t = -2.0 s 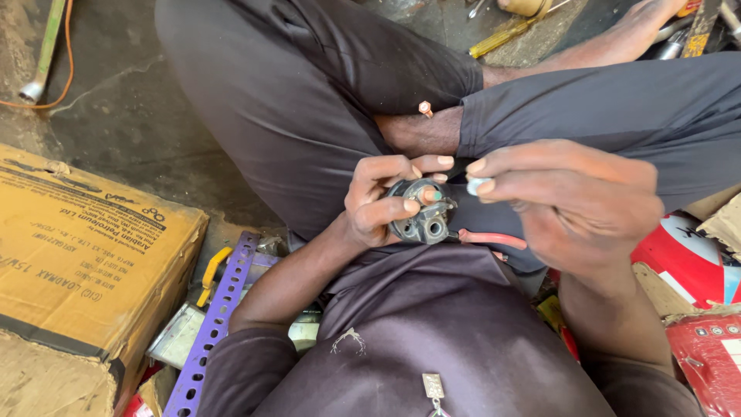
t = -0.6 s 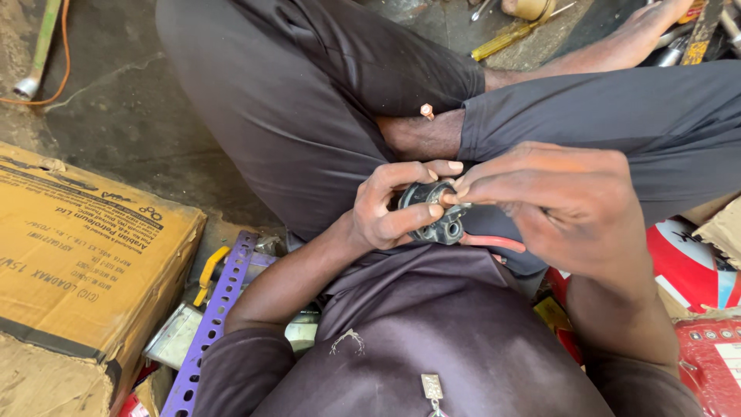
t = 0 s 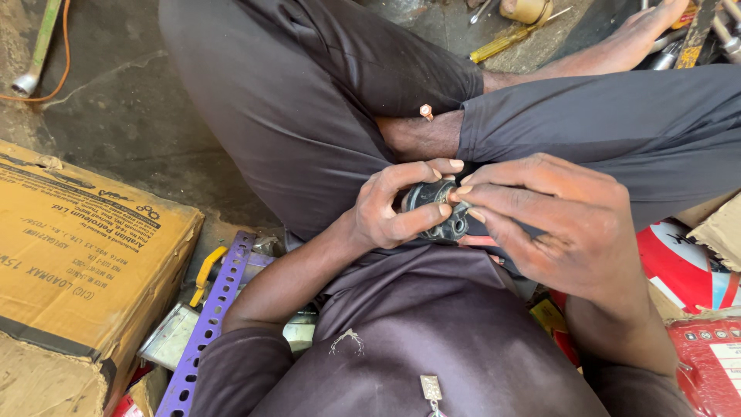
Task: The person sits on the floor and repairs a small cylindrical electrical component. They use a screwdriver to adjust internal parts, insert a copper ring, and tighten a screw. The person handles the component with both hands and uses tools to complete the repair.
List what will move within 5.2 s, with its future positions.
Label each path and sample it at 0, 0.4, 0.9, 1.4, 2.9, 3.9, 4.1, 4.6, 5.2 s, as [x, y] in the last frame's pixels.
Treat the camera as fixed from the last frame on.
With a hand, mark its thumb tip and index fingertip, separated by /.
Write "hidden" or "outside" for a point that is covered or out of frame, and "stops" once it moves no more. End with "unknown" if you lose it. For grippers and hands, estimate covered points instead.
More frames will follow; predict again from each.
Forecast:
left hand: [450, 207]/[446, 204] [448, 207]/[446, 206] [451, 210]/[446, 207] [450, 209]/[446, 208] [449, 205]/[448, 207] [437, 196]/[454, 200] [433, 197]/[455, 200] [436, 199]/[454, 200] [441, 199]/[451, 201]
right hand: [484, 203]/[470, 190] [490, 207]/[480, 189] [474, 212]/[473, 189] [463, 221]/[479, 179] [472, 225]/[482, 198] [478, 215]/[493, 198] [471, 210]/[482, 193] [488, 198]/[496, 174] [487, 200]/[500, 178]

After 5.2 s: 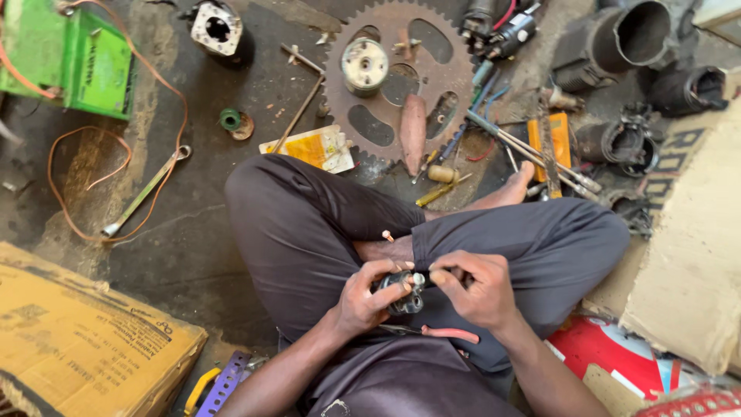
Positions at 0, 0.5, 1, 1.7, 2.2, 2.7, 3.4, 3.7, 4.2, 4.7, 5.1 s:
wooden-handled screwdriver: [442, 174] [442, 174] [442, 174] [442, 174] [442, 174] [442, 174] [430, 182] [482, 193] [522, 284] [508, 311] [503, 310]
left hand: [405, 293]/[407, 284] [401, 297]/[408, 287] [406, 293]/[410, 287] [407, 288]/[399, 269] [409, 289]/[400, 269] [417, 304]/[399, 276] [408, 310]/[397, 270] [410, 313]/[409, 276] [405, 297]/[405, 267] [410, 293]/[411, 266] [410, 291]/[413, 267]
right hand: [427, 277]/[432, 261] [426, 277]/[431, 253] [431, 277]/[430, 264] [425, 281]/[414, 269] [426, 278]/[413, 270] [427, 283]/[418, 273] [439, 195]/[445, 177] [478, 210]/[483, 194] [487, 267]/[502, 268] [475, 298]/[491, 291] [470, 295]/[486, 289]

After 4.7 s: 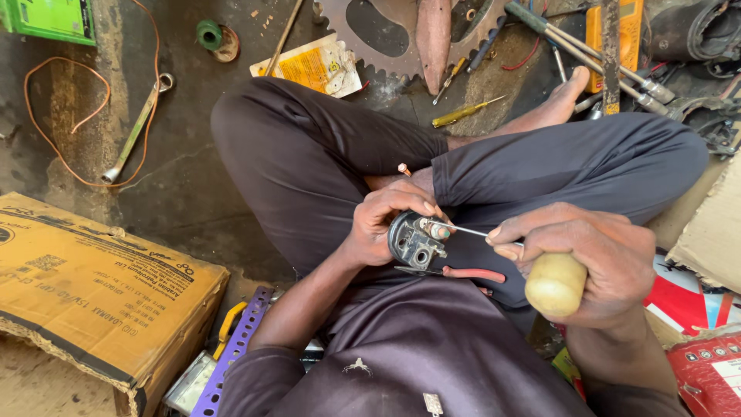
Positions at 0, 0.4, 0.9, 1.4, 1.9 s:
black cylindrical electrical component: [416, 241] [418, 240] [424, 237] [424, 241] [430, 246]
wooden-handled screwdriver: [551, 278] [543, 275] [535, 257] [557, 224] [556, 239]
left hand: [431, 238]/[431, 209] [430, 237]/[433, 211] [427, 222]/[435, 207] [426, 227]/[429, 209] [415, 228]/[436, 214]
right hand: [508, 255]/[530, 247] [501, 250]/[524, 245] [500, 241]/[519, 234] [511, 221]/[533, 221] [519, 230]/[535, 233]

